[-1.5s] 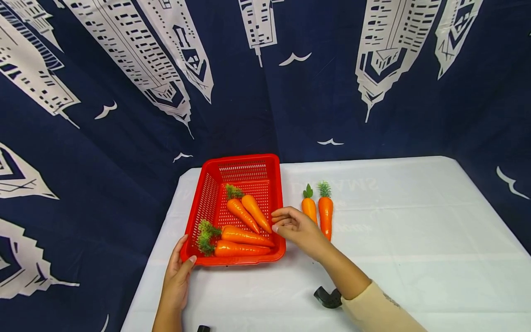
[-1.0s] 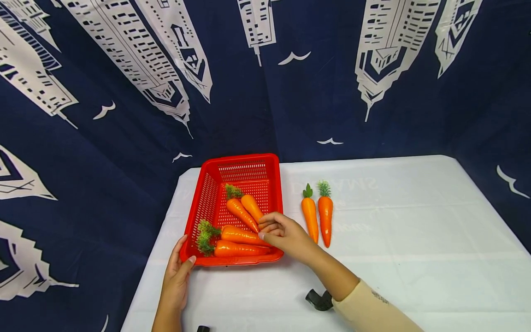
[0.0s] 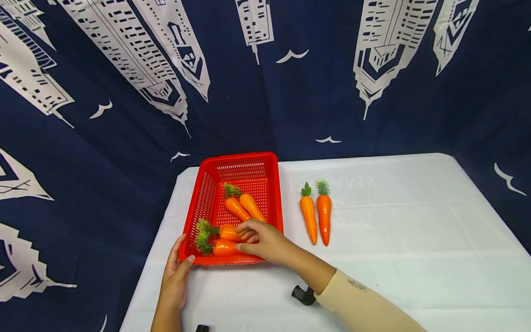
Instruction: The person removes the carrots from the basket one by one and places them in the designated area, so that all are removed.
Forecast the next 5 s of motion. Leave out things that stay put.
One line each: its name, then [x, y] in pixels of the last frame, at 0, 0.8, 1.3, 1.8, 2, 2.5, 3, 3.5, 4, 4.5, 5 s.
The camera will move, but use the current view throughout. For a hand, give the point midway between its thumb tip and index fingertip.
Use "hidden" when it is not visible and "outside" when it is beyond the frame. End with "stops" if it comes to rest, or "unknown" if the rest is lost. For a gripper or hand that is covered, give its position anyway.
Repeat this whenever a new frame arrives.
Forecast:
right hand: [241, 239] [234, 244] [232, 246] [232, 248] [232, 248] [236, 235] [234, 233] [234, 235] [235, 236] [237, 233] [237, 225]

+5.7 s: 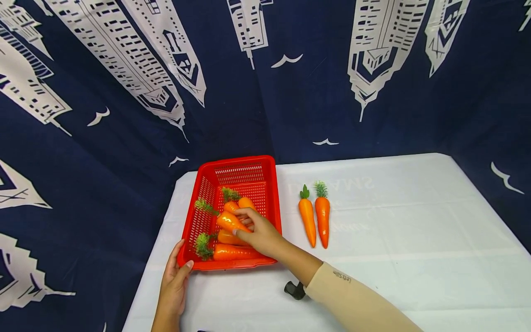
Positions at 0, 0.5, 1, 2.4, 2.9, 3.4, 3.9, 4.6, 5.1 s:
orange toy carrot with green top: [236, 225] [238, 218] [246, 213] [292, 210] [304, 211] [320, 213] [331, 215] stops
right hand: [238, 222] [242, 215] [253, 209] [300, 198] [314, 200] [332, 201] [342, 204] [345, 207] [343, 208]

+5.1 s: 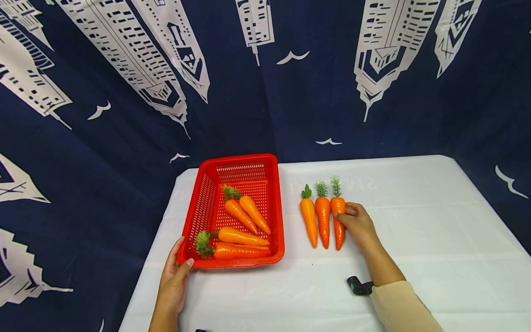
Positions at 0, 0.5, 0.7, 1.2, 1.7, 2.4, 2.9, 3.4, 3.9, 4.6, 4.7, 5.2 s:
right hand: [346, 208] [346, 208] [346, 207] [349, 204] [344, 201] [324, 210] [307, 215] [295, 222] [281, 228] [266, 232] [264, 234] [248, 241]

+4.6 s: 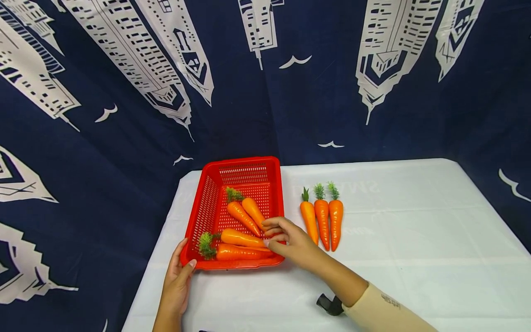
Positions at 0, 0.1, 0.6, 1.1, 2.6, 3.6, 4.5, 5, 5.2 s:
thick dark orange toy carrot: [240, 253] [240, 253] [240, 253] [240, 253] [235, 253] [235, 251] [233, 244] [234, 240] [234, 237]
right hand: [268, 234] [266, 235] [250, 242] [242, 247] [236, 254] [237, 253] [236, 243] [237, 238] [238, 236]

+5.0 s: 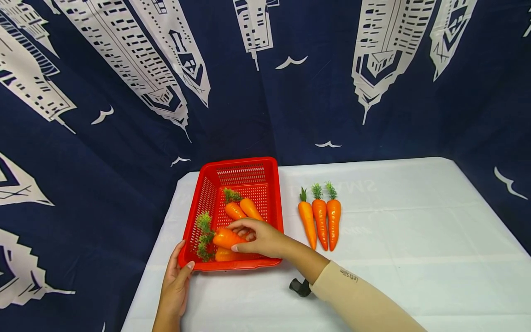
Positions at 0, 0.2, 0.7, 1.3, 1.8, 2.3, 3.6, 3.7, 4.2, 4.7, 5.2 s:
thick dark orange toy carrot: [231, 241] [232, 238] [236, 229] [244, 218] [260, 217] [271, 215] [307, 216] [309, 217] [322, 218] [333, 217] [341, 218]
right hand: [235, 239] [236, 236] [241, 226] [249, 215] [265, 209] [278, 207] [313, 207] [316, 207] [328, 208] [340, 208] [349, 207]

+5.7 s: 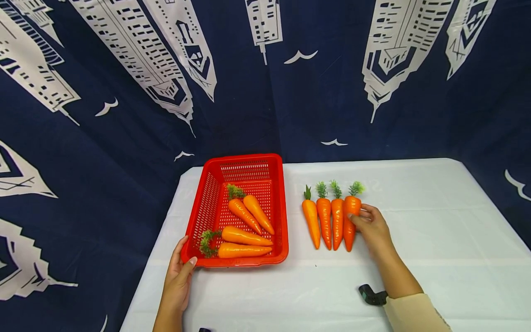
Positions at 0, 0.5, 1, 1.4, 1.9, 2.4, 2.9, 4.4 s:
right hand: [361, 209] [363, 211] [362, 212] [364, 211] [366, 207] [365, 202] [353, 201] [299, 225]

